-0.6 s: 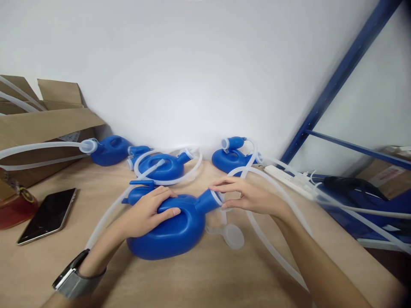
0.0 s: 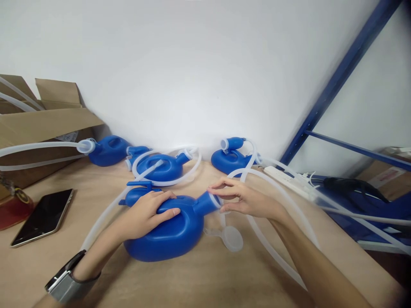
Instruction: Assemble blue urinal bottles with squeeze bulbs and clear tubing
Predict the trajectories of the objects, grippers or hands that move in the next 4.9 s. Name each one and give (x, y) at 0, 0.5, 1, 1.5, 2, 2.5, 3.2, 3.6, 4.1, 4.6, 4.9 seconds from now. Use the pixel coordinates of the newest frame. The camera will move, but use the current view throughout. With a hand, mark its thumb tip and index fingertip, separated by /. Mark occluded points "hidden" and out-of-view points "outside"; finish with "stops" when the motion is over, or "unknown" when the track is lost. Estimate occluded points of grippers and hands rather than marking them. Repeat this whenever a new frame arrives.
large blue urinal bottle: (167, 229) (168, 229) (167, 231) (167, 232) (162, 224) (175, 233) stops
small blue receiver with handle: (136, 193) (136, 193) (136, 193) (136, 193) (136, 193) (151, 193) (150, 192) (160, 175) (209, 172) stops
white sealing ring: (215, 199) (214, 199) (213, 196) (213, 196) (222, 195) stops
white sealing ring: hidden hidden hidden hidden hidden hidden (199, 182) (222, 174) (228, 167) (226, 170) (228, 171)
clear tubing with connector cap: (284, 192) (284, 192) (284, 192) (284, 192) (284, 192) (294, 187) (289, 190) stops
left hand: (179, 208)/(179, 201) (180, 208)/(180, 200) (182, 208)/(180, 200) (181, 210)/(178, 200) (175, 204)/(175, 196) (159, 180)/(162, 181) (147, 199)/(157, 183) (162, 186)/(161, 162) (213, 184)/(215, 160) (210, 184)/(216, 158) (207, 183)/(216, 162)
right hand: (218, 211)/(203, 192) (217, 211)/(204, 192) (213, 207)/(203, 190) (205, 190)/(215, 201) (216, 192)/(214, 196) (229, 188)/(229, 186) (196, 187)/(197, 185) (225, 164)/(222, 174) (232, 158)/(228, 169) (229, 168)/(217, 154) (225, 182)/(218, 157)

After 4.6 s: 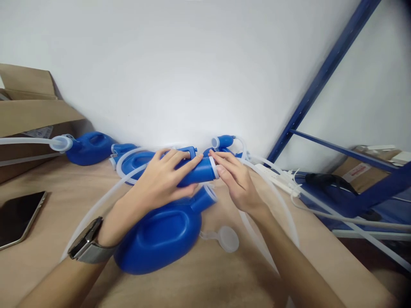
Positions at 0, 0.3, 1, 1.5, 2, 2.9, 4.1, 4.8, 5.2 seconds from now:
small blue receiver with handle: (194, 169) (193, 171) (186, 180) (185, 180) (182, 174) (192, 160) (152, 158) (173, 167) (175, 171)
white sealing ring: (214, 168) (215, 169) (213, 181) (212, 179) (212, 175) (218, 160) (191, 162) hidden hidden
translucent lid with strap: (228, 239) (228, 239) (228, 239) (228, 239) (228, 239) (228, 239) (247, 184) (218, 167) (218, 174)
left hand: (198, 183)/(204, 156) (194, 182)/(204, 160) (194, 191)/(203, 163) (195, 191)/(201, 163) (191, 184)/(205, 169) (175, 177)/(173, 145) (154, 175)/(154, 138) (180, 186)/(186, 149) (180, 188)/(188, 154)
right hand: (217, 166)/(205, 152) (212, 180)/(206, 154) (211, 200)/(208, 165) (211, 197)/(206, 161) (210, 174)/(195, 161) (210, 164)/(210, 154) (247, 198)/(235, 167) (212, 189)/(210, 149) (209, 198)/(213, 153)

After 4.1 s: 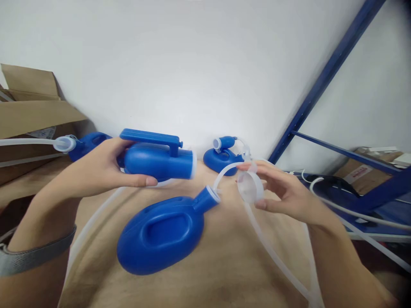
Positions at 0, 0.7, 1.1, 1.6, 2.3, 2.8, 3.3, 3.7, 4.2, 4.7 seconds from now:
small blue receiver with handle: (156, 160) (178, 169) (180, 174) (181, 174) (190, 181) (193, 180) (195, 181) stops
translucent lid with strap: (250, 187) (222, 170) (221, 177) (220, 177) (227, 180) (225, 182) hidden hidden hidden hidden
left hand: (158, 177)/(157, 140) (183, 189)/(190, 152) (184, 191)/(192, 157) (190, 189)/(192, 156) (197, 194)/(194, 165) (205, 195)/(197, 166) (203, 194)/(202, 172) (201, 196)/(208, 171) (201, 194)/(206, 163) (205, 196)/(206, 166)
right hand: (250, 200)/(238, 169) (216, 192)/(213, 152) (212, 200)/(217, 156) (210, 200)/(216, 156) (217, 185)/(216, 153) (219, 170)/(215, 159) (219, 171)/(212, 159) (218, 177)/(205, 159) (218, 168)/(209, 160) (216, 167)/(215, 168)

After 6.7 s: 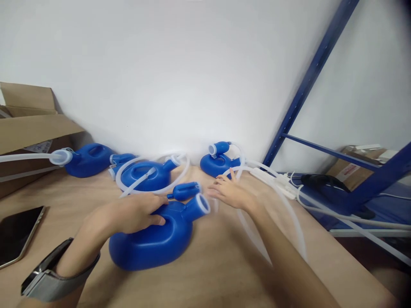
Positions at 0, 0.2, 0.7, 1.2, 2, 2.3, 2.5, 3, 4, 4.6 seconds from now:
large blue urinal bottle: (153, 235) (149, 226) stops
clear tubing with connector cap: (280, 196) (281, 196) (284, 194) (277, 193) (273, 203) (278, 205) (280, 205) (280, 207) (275, 209) (271, 202)
left hand: (162, 218)/(172, 204) (158, 212)/(166, 200) (159, 212)/(165, 201) (164, 212)/(170, 200) (165, 213)/(171, 201) (166, 216)/(169, 204) (168, 216)/(169, 204) (169, 221)/(169, 202) (172, 222)/(178, 195) unknown
right hand: (207, 193)/(207, 189) (223, 200)/(214, 184) (222, 194)/(216, 182) (204, 211)/(206, 193) (194, 210)/(192, 188) (188, 204)/(197, 191) (189, 196)/(200, 195) (180, 205)/(197, 199) (185, 208)/(191, 194) (185, 206)/(191, 188)

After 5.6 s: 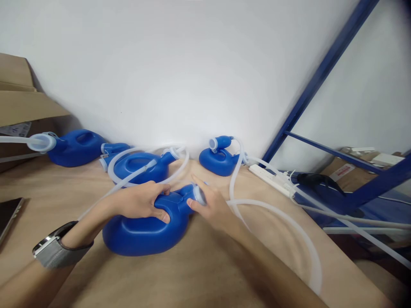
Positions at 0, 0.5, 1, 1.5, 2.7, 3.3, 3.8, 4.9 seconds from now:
large blue urinal bottle: (147, 225) (146, 228) (148, 227) (147, 229) (155, 233) stops
clear tubing with connector cap: (289, 217) (304, 202) (309, 212) (304, 213) (300, 204) (294, 205) (301, 205) (305, 206)
left hand: (172, 219)/(169, 198) (168, 218)/(179, 174) (170, 221)/(187, 187) (172, 221)/(189, 190) (180, 219)/(191, 190) (182, 220)/(192, 189) (182, 220)/(191, 190) (178, 217)/(193, 193)
right hand: (189, 199)/(189, 176) (191, 209)/(203, 194) (200, 209)/(202, 195) (204, 206)/(201, 197) (212, 194)/(195, 181) (213, 192)/(195, 183) (215, 194)/(195, 180) (217, 191)/(199, 185)

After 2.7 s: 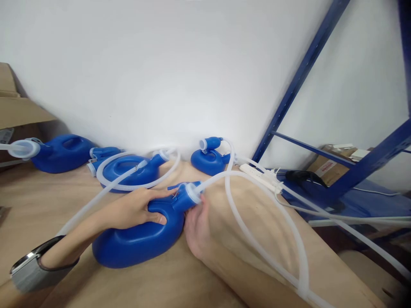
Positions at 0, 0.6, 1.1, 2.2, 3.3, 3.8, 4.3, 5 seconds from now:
large blue urinal bottle: (140, 234) (139, 235) (141, 235) (141, 234) (151, 236) (151, 240) (150, 242) (156, 240)
left hand: (166, 218)/(178, 190) (168, 220)/(179, 189) (168, 219)/(178, 190) (165, 217)/(180, 193) (172, 217)/(187, 206) (174, 217)/(187, 208) (174, 219)/(188, 209) (173, 221)/(195, 212)
right hand: (199, 193)/(182, 181) (199, 191)/(181, 183) (201, 193)/(182, 180) (201, 190)/(185, 184) (194, 203)/(189, 188) (196, 201)/(190, 189) (196, 199)/(190, 188) (192, 195)/(198, 181)

